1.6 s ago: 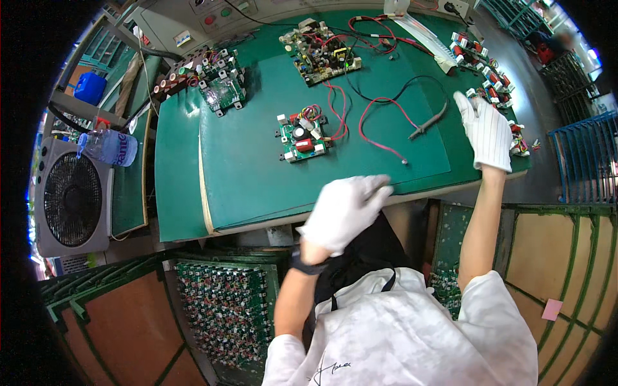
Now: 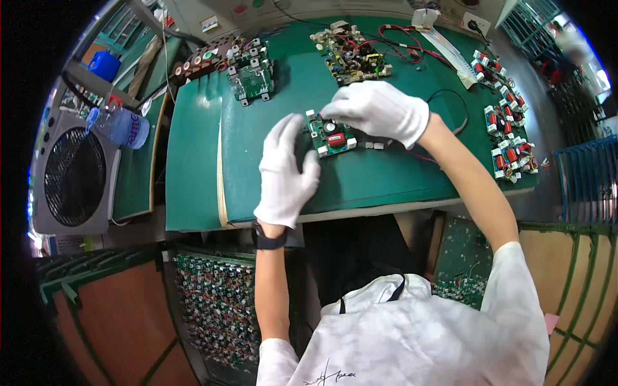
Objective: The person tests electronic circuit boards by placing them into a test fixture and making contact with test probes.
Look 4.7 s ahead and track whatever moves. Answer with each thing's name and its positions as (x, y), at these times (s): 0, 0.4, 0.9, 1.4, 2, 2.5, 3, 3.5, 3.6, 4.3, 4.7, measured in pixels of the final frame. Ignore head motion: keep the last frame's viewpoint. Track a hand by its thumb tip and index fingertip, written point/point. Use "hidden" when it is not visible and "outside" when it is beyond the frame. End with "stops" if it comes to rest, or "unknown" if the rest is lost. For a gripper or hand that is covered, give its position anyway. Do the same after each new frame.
green circuit board with red capacitors: (330, 134) (280, 123) (258, 156) (233, 186) (246, 118) (251, 96) (247, 95) (251, 94) (250, 94) (244, 100) (244, 96)
left hand: (306, 148)/(293, 111) (307, 146)/(255, 116) (270, 154)/(234, 134) (235, 180)/(227, 141) (251, 118)/(230, 98) (249, 99)/(235, 95) (246, 96)/(230, 98) (251, 97)/(229, 96) (251, 98)/(227, 94) (246, 99)/(226, 91) (246, 99)/(228, 92)
right hand: (346, 123)/(324, 113) (288, 84)/(292, 81) (259, 115)/(254, 104) (256, 144)/(244, 136) (236, 102)/(234, 99) (234, 71)/(233, 70) (229, 67)/(229, 70) (239, 52)/(243, 39) (254, 66)/(268, 54) (264, 100)/(275, 95) (263, 98)/(271, 92)

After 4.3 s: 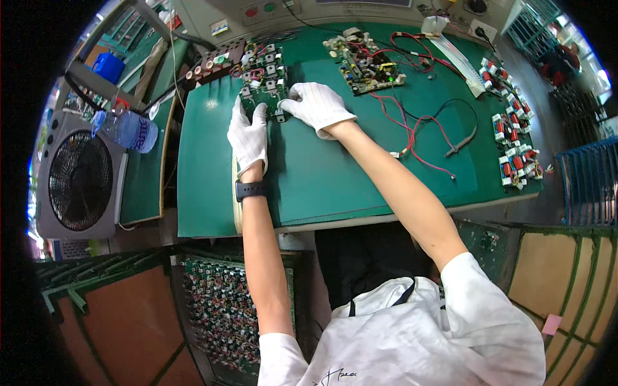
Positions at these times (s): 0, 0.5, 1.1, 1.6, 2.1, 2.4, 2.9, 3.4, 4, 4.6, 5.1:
green circuit board with red capacitors: (523, 162) (523, 162) (523, 162) (523, 162) (523, 162) (523, 162) (522, 163) (527, 147) (322, 145) (336, 157) (336, 162)
white plug connector with red wires: (396, 154) (396, 154) (396, 154) (396, 154) (396, 154) (396, 154) (396, 154) (396, 154) (396, 154) (395, 142) (377, 146)
left hand: (263, 104)/(241, 94) (262, 104)/(244, 95) (264, 101)/(245, 96) (275, 108)/(237, 96) (248, 99)/(210, 103) (277, 122)/(253, 107) (377, 160)/(376, 141) (463, 137)/(459, 119) (308, 119)/(318, 119) (318, 162)/(309, 157) (357, 140)/(340, 129)
right hand: (281, 105)/(291, 100) (280, 103)/(288, 97) (280, 100)/(288, 93) (340, 166)/(343, 150) (516, 169)/(537, 166) (523, 148)/(531, 145) (528, 158)/(530, 154) (534, 140)/(533, 127) (400, 158)/(400, 136) (401, 147)/(401, 137) (380, 154)/(384, 144)

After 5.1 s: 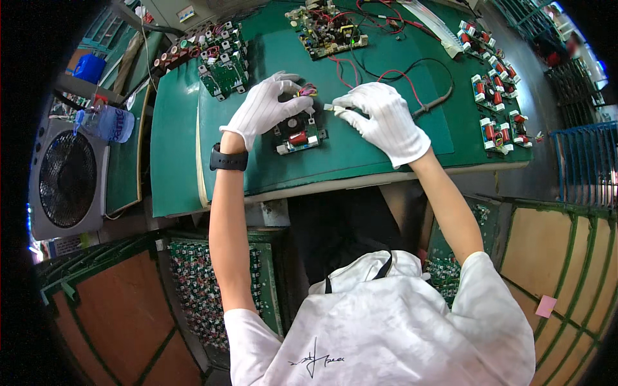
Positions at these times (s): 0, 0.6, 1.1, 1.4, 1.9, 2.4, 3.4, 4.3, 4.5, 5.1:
green circuit board with red capacitors: (295, 128) (294, 132) (291, 132) (292, 133) (292, 132) (294, 131) (309, 120) stops
gray oscilloscope probe with black cable: (434, 103) (434, 103) (434, 103) (434, 103) (434, 103) (434, 103) (421, 107) (382, 54) (371, 63) (368, 79)
red test lead with clip: (404, 76) (404, 76) (404, 76) (404, 76) (404, 76) (404, 76) (404, 76) (227, 94) (253, 91) (273, 96)
white plug connector with red wires: (334, 108) (329, 112) (326, 108) (326, 107) (326, 103) (321, 100) (339, 103) stops
left hand: (312, 104)/(299, 95) (308, 108)/(304, 96) (305, 98)/(309, 84) (306, 98)/(310, 80) (307, 98)/(311, 74) (307, 94)/(309, 75) (391, 118)/(405, 131) (248, 119)/(247, 109) (266, 114)/(265, 104) (286, 121)/(282, 113)
right hand: (338, 115)/(343, 106) (332, 119)/(333, 107) (330, 115)/(329, 102) (329, 112)/(329, 101) (330, 109)/(329, 98) (325, 106)/(324, 95) (426, 88)/(441, 111) (386, 50)/(374, 47) (372, 60)/(362, 58) (357, 83)/(352, 81)

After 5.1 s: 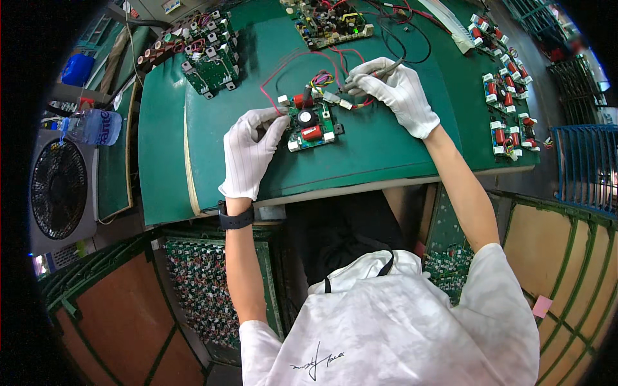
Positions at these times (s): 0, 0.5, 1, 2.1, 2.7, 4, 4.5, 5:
gray oscilloscope probe with black cable: (375, 75) (361, 83) (363, 85) (375, 90) (372, 105) (311, 88) (309, 90) (312, 100)
red test lead with clip: (267, 94) (263, 95) (263, 92) (272, 95) (276, 101) (264, 106) stops
left hand: (282, 120)/(277, 110) (285, 124)/(281, 120) (290, 126)/(286, 119) (281, 121)/(278, 117) (291, 129)/(288, 125) (293, 129)/(285, 131) (283, 123)/(276, 123) (288, 127)/(279, 130)
right hand: (361, 79)/(355, 76) (352, 87)/(346, 82) (356, 92)/(349, 85) (362, 95)/(354, 94) (359, 114)/(354, 113) (303, 106)/(306, 100) (301, 110)/(298, 102) (304, 129)/(305, 118)

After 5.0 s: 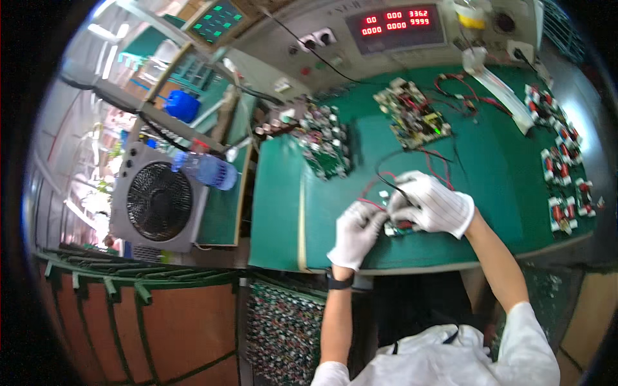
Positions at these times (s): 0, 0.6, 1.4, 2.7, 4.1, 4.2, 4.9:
green circuit board with red capacitors: (401, 218) (401, 218) (395, 213) (397, 207) (325, 172) (326, 170) (325, 167)
gray oscilloscope probe with black cable: (401, 198) (469, 156) (512, 192) stops
red test lead with clip: (367, 200) (381, 156) (476, 209) stops
white plug connector with red wires: (421, 198) (421, 198) (419, 196) hidden (443, 199) stops
left hand: (382, 215)/(375, 216) (397, 185)/(396, 178) (406, 189)/(397, 173) (388, 221)/(372, 188) (311, 171)/(304, 166) (329, 172)/(302, 165) (347, 175)/(292, 163)
right hand: (394, 220)/(395, 211) (472, 152)/(460, 134) (420, 201)/(430, 191) (403, 182)/(401, 173) (305, 154)/(320, 139) (304, 153)/(319, 138) (301, 120)/(312, 120)

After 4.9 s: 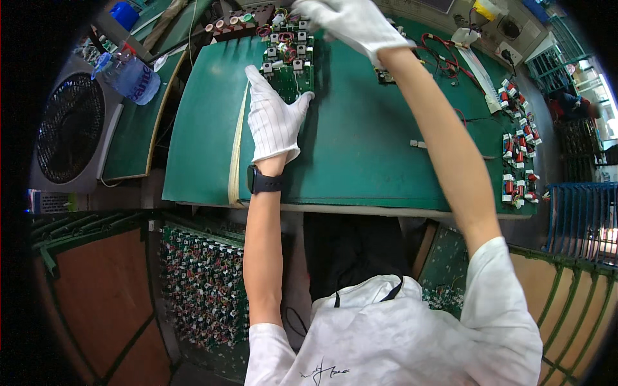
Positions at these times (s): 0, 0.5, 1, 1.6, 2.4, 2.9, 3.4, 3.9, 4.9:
green circuit board with red capacitors: (513, 190) (513, 190) (513, 194) (524, 193) (363, 128) (381, 139) (383, 138) (388, 136) (388, 134)
left hand: (310, 95)/(248, 67) (288, 112)/(260, 97) (299, 129)/(294, 124) (478, 212)/(470, 184) (349, 119)/(340, 107) (359, 156)/(347, 132) (392, 148)/(383, 133) (391, 150)/(404, 142) (396, 151)/(412, 145)
right hand: (302, 8)/(305, 18) (440, 192)/(441, 185) (505, 191)/(512, 185) (539, 188)/(534, 175) (419, 154)/(424, 137) (422, 145)/(423, 137) (418, 140)/(414, 129) (426, 145)/(419, 136) (423, 151)/(418, 143)

